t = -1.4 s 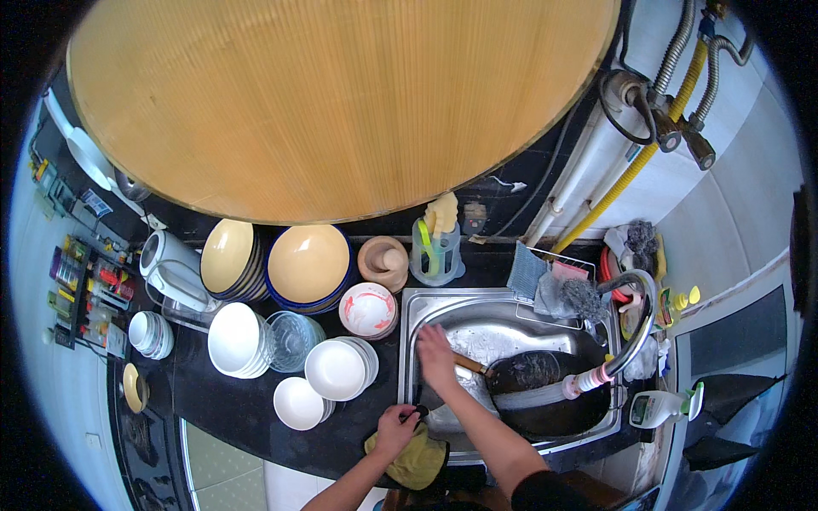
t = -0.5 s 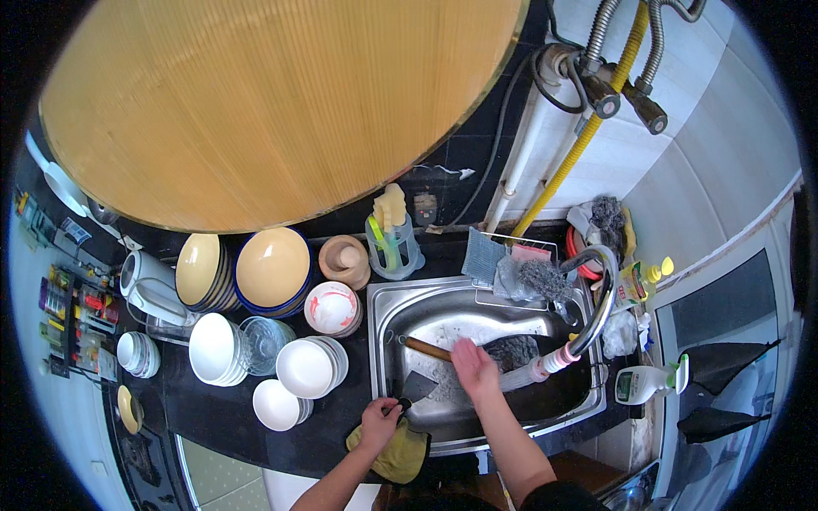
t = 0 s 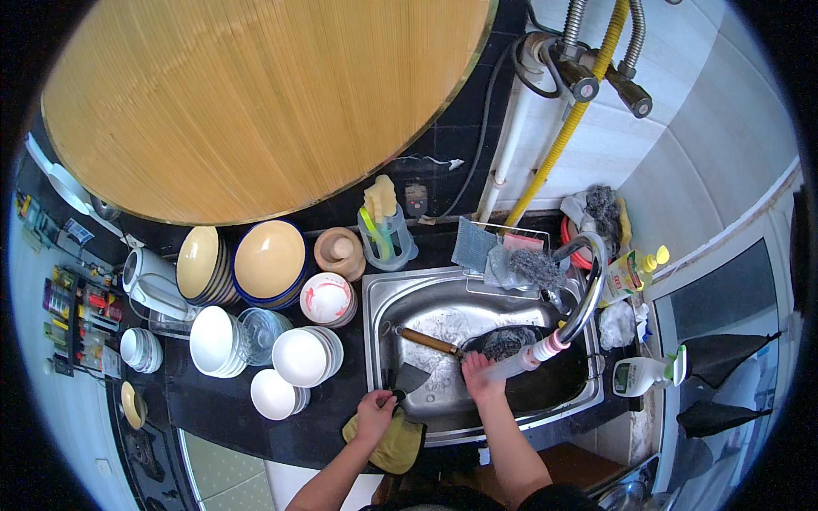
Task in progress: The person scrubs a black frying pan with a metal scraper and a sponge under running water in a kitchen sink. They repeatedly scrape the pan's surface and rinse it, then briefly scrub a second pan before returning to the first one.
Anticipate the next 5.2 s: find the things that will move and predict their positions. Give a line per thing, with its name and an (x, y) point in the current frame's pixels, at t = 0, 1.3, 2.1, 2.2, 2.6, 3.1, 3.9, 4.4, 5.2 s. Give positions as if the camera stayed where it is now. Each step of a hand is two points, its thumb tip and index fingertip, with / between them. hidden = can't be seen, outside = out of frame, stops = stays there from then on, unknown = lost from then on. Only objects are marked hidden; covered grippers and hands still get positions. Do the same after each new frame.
metal scraper with black handle: (403, 387) (402, 397) (385, 400) (383, 401) (389, 396) (419, 387) (516, 382) (520, 391) (534, 391)
left hand: (394, 398)/(389, 394) (392, 405)/(387, 402) (376, 413)/(370, 407) (377, 414)/(370, 408) (381, 409)/(375, 404) (407, 400)/(404, 394) (491, 369)/(490, 362) (451, 358)/(453, 353) (452, 360)/(452, 355)
right hand: (494, 355)/(480, 349) (456, 339)/(443, 336) (493, 355)/(477, 352) (472, 357)/(456, 356) (484, 357)/(472, 355) (438, 391)/(437, 397) (517, 378)/(513, 371) (523, 386)/(518, 379) (533, 408)/(539, 392)

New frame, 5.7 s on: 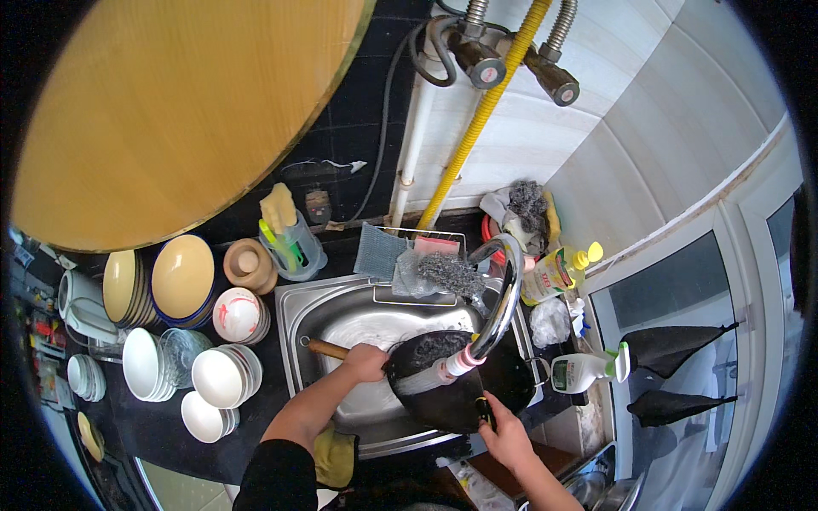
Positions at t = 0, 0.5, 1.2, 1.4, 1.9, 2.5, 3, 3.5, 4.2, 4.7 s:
black pan with wooden handle: (460, 381) (462, 382) (407, 382) (412, 379) (409, 389) stops
metal scraper with black handle: (482, 397) (500, 383) (484, 368) (487, 372) (450, 403) (456, 385) (442, 388) (439, 387) (439, 393) (437, 377)
left hand: (378, 371)/(378, 366) (372, 375)/(369, 370) (340, 379)/(330, 372) (345, 381)/(336, 380) (337, 406)/(326, 407) (342, 413)/(329, 419) stops
right hand: (482, 424)/(490, 392) (505, 418)/(513, 385) (488, 397)/(495, 371) (486, 399)/(493, 372) (450, 433)/(455, 410) (450, 411)/(454, 389) (442, 415)/(445, 393) (435, 415)/(440, 393) (442, 418)/(443, 394) (433, 404)/(438, 382)

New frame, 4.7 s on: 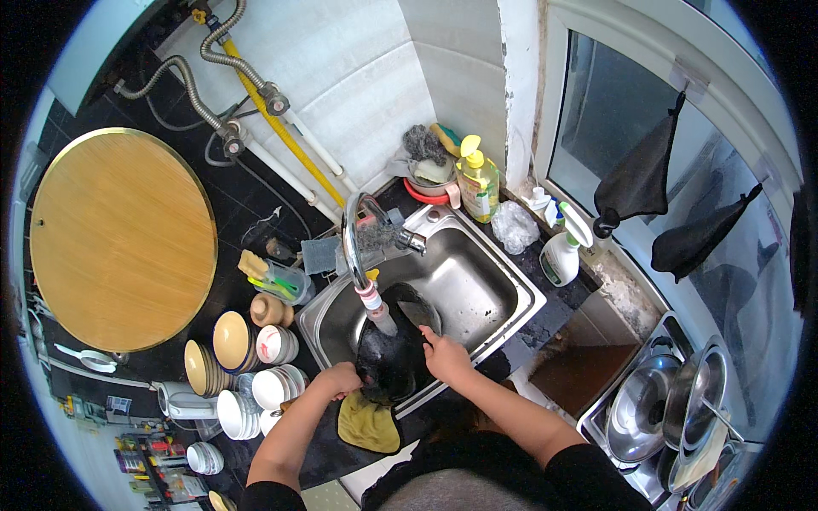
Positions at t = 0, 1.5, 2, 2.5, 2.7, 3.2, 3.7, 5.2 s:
black pan with wooden handle: (396, 342) (424, 315) (430, 314) (440, 293) (441, 293) (439, 289) (440, 291) (431, 309)
metal scraper with black handle: (419, 323) (424, 323) (431, 323) (432, 326) (432, 336) (431, 334) (431, 345) (426, 338)
left hand: (365, 385)/(351, 391) (386, 356)/(370, 365) (383, 352)/(375, 360) (398, 346)/(392, 354) (397, 348)/(391, 354) (395, 347)/(389, 352) (401, 349)/(396, 358) (395, 366)/(388, 372)
right hand: (427, 348)/(424, 327) (452, 362)/(426, 338) (461, 356)/(436, 335) (464, 360)/(439, 340) (462, 368)/(438, 350) (466, 361)/(440, 345) (467, 368)/(443, 355) (458, 371)/(431, 352)

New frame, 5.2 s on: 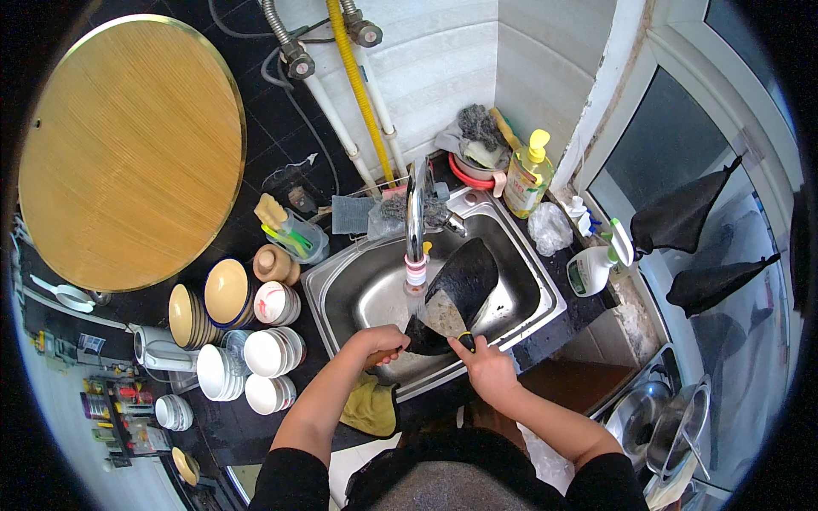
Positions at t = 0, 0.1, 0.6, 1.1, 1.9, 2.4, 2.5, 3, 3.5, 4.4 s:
black pan with wooden handle: (455, 294) (455, 293) (453, 296) (451, 296) (438, 307) (425, 317) (423, 317) (424, 323) (425, 326) (433, 321)
metal scraper with black handle: (450, 323) (446, 326) (462, 305) (454, 311) (466, 293) (452, 298) (449, 302) (439, 310) (460, 299) (452, 288)
left hand: (406, 347)/(398, 352) (405, 348)/(398, 352) (407, 348)/(400, 354) (405, 348)/(399, 355) (394, 360)/(386, 367) (384, 367)/(383, 364) (390, 357)/(392, 342) (379, 315)/(388, 325) (388, 315)/(385, 332) (397, 313)/(391, 328)
right hand: (476, 363)/(454, 339) (473, 363)/(451, 341) (481, 347)/(463, 323) (474, 350)/(456, 329) (462, 323)/(455, 303) (455, 320)/(447, 300) (450, 326)/(442, 305) (439, 340)/(430, 319) (456, 317)/(455, 299) (446, 311)/(444, 292)

